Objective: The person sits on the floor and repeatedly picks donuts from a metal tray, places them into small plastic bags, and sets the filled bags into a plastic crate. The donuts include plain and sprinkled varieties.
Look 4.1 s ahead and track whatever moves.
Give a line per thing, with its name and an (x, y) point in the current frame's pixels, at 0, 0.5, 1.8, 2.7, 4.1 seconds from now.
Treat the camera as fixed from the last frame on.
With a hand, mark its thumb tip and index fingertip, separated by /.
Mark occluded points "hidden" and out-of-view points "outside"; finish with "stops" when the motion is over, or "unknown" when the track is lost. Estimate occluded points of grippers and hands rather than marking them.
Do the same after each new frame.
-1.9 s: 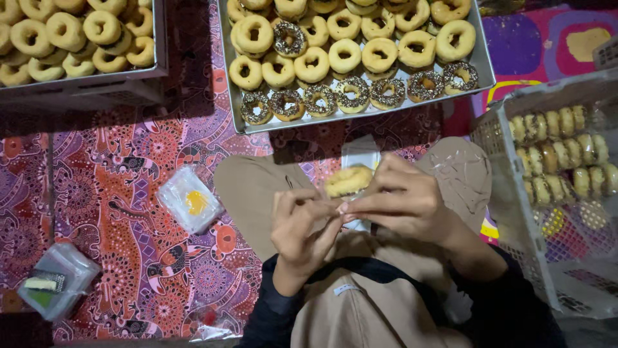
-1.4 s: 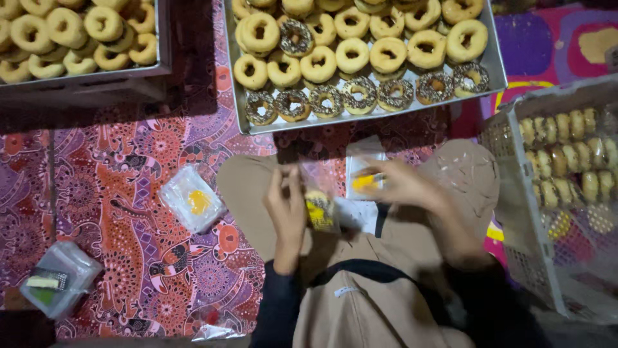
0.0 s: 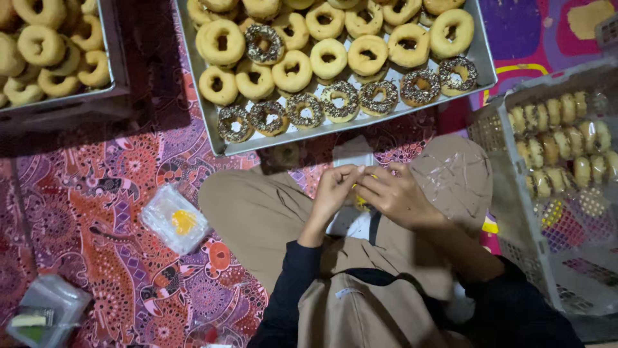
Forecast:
chocolate sprinkled donut: (264, 43) (264, 43) (298, 158) (368, 300) (287, 158)
clear bag with yellow logo: (361, 196) (336, 201) (225, 167) (369, 315) (287, 158)
clear bag with yellow logo: hidden hidden hidden (351, 234) (349, 180)
left hand: (360, 170)/(366, 177) (325, 192)/(324, 191) (206, 175)/(219, 157) (344, 280)/(340, 271) (284, 155)/(276, 148)
right hand: (368, 196)/(358, 186) (347, 218)/(339, 210) (300, 166)/(309, 133) (375, 276)/(366, 264) (348, 174)/(354, 161)

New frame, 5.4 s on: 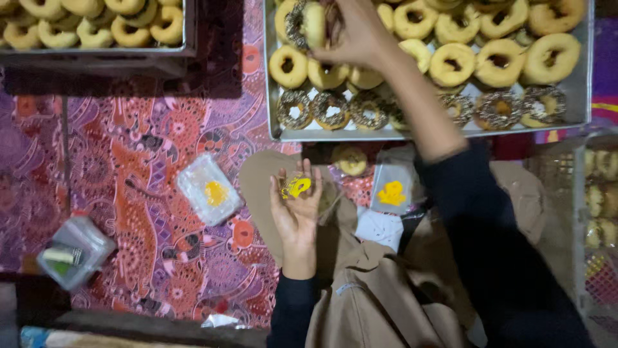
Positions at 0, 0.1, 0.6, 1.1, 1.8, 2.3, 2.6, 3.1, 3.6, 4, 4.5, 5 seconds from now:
sprinkled donut in clear bag: hidden hidden hidden hidden hidden hidden (347, 157) (463, 203) (573, 270) (590, 297) stops
chocolate sprinkled donut: (351, 159) (351, 159) (351, 159) (351, 159) (351, 159) (351, 159) (348, 161) (477, 203) (587, 270) (606, 286) (596, 285) (587, 285)
sprinkled donut with plain underside: (313, 25) (357, 82) (409, 207) (443, 330) (352, 274) (320, 204) (347, 169) (492, 201) (614, 271) outside hidden hidden
clear bag with yellow logo: (351, 159) (351, 159) (351, 159) (351, 159) (351, 159) (351, 159) (349, 161) (488, 205) (595, 272) (615, 289) hidden hidden
clear bag with yellow logo: (296, 187) (302, 182) (398, 195) (439, 318) (350, 270) (320, 204) (346, 169) (485, 199) (610, 270) outside hidden hidden
left hand: (271, 183)/(282, 175) (277, 173)/(294, 167) (397, 194)/(386, 158) (421, 268)/(420, 258) (331, 228)/(336, 222) (311, 206)/(292, 195) (346, 162)/(318, 155) (437, 193)/(450, 186) (459, 202)/(442, 179) (515, 262)/(541, 230) (365, 251)/(361, 257) (205, 262)/(189, 252)
right hand: (311, 58)/(320, 0) (351, 112)/(364, 59) (428, 244)/(432, 204) (470, 268)/(462, 256) (422, 262)/(404, 224) (333, 205)/(336, 212) (347, 160)/(364, 164) (470, 216)/(487, 178) (576, 278)/outside outside (575, 243)/(574, 223) (398, 201)/(396, 183)

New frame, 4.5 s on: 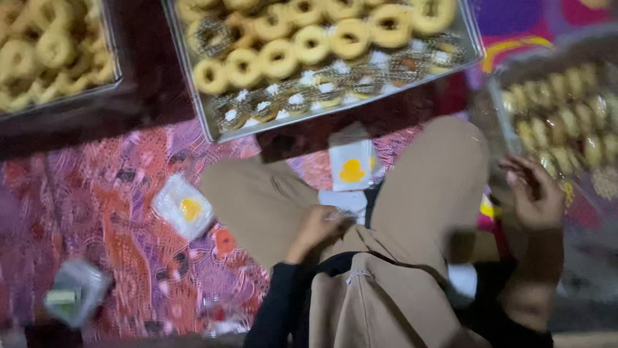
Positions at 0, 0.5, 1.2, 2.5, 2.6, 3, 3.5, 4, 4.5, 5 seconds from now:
chocolate sprinkled donut: (210, 37) (210, 37) (210, 37) (294, 174) (300, 171) (337, 196) (353, 217) (306, 238) (270, 195) (319, 144)
clear bag with yellow logo: (351, 166) (353, 167) (348, 169) (241, 155) (280, 166) (330, 202) (351, 226) (303, 242) (270, 195) (319, 143)
left hand: (339, 220)/(337, 226) (194, 250)/(182, 244) (336, 178)/(328, 160) (216, 161)/(229, 145) (247, 164)/(261, 142) (310, 196)/(279, 176) (348, 267)/(348, 259) (270, 216)/(274, 209) (252, 195)/(250, 202) (330, 144)/(312, 141)
right hand: (512, 173)/(511, 155) (362, 168)/(360, 152) (346, 190)/(342, 188) (301, 194)/(295, 156) (301, 193)/(310, 165) (338, 222)/(333, 214) (364, 253)/(361, 239) (384, 227)/(367, 197) (315, 192)/(314, 194) (355, 163)/(355, 162)

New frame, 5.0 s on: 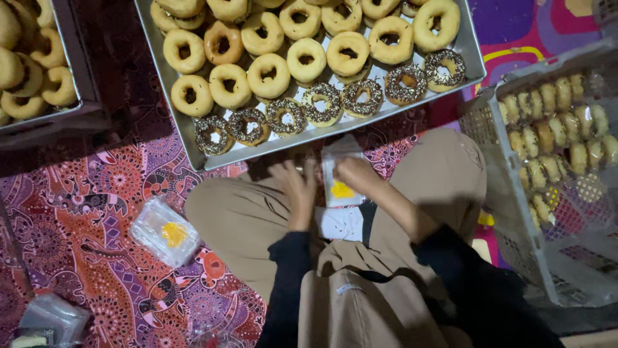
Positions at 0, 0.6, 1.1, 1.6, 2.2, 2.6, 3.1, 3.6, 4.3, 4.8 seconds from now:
sprinkled donut with plain underside: (268, 75) (268, 75) (286, 115) (299, 205) (355, 265) (308, 268) (280, 213) (302, 171) (302, 176) (302, 176)
sprinkled donut with pale underside: (306, 60) (306, 60) (306, 60) (306, 60) (306, 60) (306, 60) (306, 60) (306, 60) (303, 64) (314, 214)
clear bag with yellow logo: (343, 184) (280, 195) (257, 189) (293, 206) (357, 268) (309, 272) (280, 213) (302, 171) (302, 176) (302, 176)
clear bag with yellow logo: hidden hidden hidden hidden hidden (342, 186) (342, 186) (339, 187) (260, 202) (293, 202)
left hand: (313, 165)/(294, 163) (260, 188)/(270, 180) (237, 190)/(248, 177) (293, 206)/(271, 174) (361, 310)/(352, 315) (280, 263)/(283, 259) (266, 221)/(261, 227) (324, 177)/(305, 168) (238, 198)/(250, 192) (274, 198)/(280, 174)
right hand: (339, 178)/(339, 177) (297, 212)/(283, 194) (297, 137)/(290, 96) (341, 230)/(329, 213) (376, 314)/(367, 308) (389, 214)/(384, 188) (300, 207)/(300, 214) (340, 192)/(341, 188) (292, 78)/(321, 56) (326, 231)/(324, 202)

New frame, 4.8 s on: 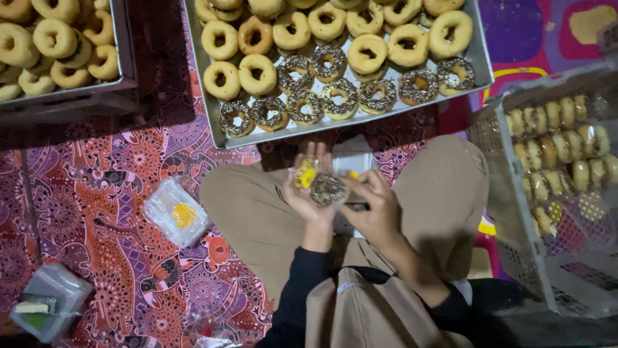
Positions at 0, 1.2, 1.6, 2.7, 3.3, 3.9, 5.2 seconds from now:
chocolate sprinkled donut: hidden hidden hidden (434, 223) (595, 218) (568, 214) hidden
sprinkled donut with plain underside: (315, 164) (315, 164) (315, 164) (435, 213) (609, 215) (581, 211) hidden
sprinkled donut with pale underside: (327, 189) (357, 246) (302, 194) (441, 201) outside (596, 208) hidden
clear bag with yellow logo: hidden hidden hidden (434, 223) (595, 218) (568, 214) hidden
clear bag with yellow logo: (315, 164) (315, 164) (315, 164) (435, 213) (609, 215) (581, 211) hidden
clear bag with yellow logo: (309, 177) (356, 245) (301, 194) (440, 201) outside (596, 208) hidden
left hand: (291, 173)/(298, 154) (341, 258)/(341, 248) (278, 177)/(278, 177) (435, 242)/(424, 182) (505, 214)/(492, 180) (414, 184)/(416, 178) (356, 180)/(346, 167)
right hand: (338, 203)/(339, 174) (413, 175)/(413, 165) (317, 185)/(315, 172) (423, 234)/(456, 189) (591, 221)/outside (617, 222)/(614, 222) (355, 163)/(358, 161)

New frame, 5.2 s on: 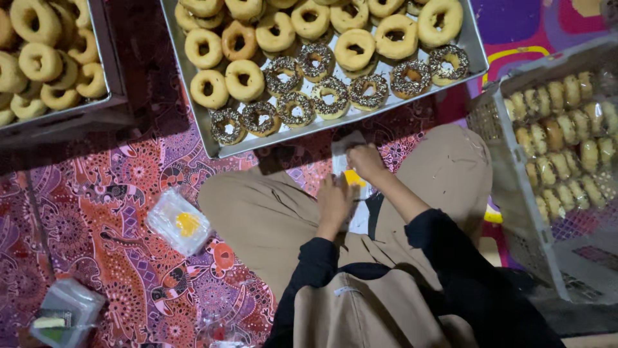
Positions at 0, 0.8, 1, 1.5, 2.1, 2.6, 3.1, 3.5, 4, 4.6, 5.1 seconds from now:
sprinkled donut with plain underside: (354, 49) (350, 58) (343, 57) (324, 187) (357, 280) (350, 249) (288, 222) (271, 220) (306, 151) (304, 154) hidden
sprinkled donut with plain underside: (396, 37) (396, 37) (396, 37) (396, 37) (396, 37) (396, 37) (396, 37) (396, 37) (396, 37) (396, 37) (370, 90)
clear bag with yellow logo: (353, 177) (279, 181) (271, 183) (316, 184) (357, 282) (350, 251) (287, 220) (271, 220) (306, 151) (304, 154) hidden
clear bag with yellow logo: hidden hidden hidden hidden hidden hidden hidden (346, 177) (348, 174) (310, 175) (278, 172)
left hand: (350, 183)/(339, 170) (259, 175)/(267, 168) (248, 179)/(262, 167) (291, 188)/(297, 156) (351, 251)/(343, 237) (338, 294)/(333, 290) (262, 206)/(262, 199) (249, 224)/(247, 229) (312, 156)/(301, 158) (294, 164)/(301, 156) (261, 169)/(274, 159)
right hand: (348, 165)/(352, 162) (350, 85)/(330, 51) (347, 77)/(343, 41) (339, 207)/(344, 182) (365, 262)/(358, 254) (366, 279)/(353, 269) (294, 213)/(288, 193) (312, 202)/(314, 206) (349, 166)/(349, 166) (336, 193)/(325, 173) (364, 110)/(378, 76)

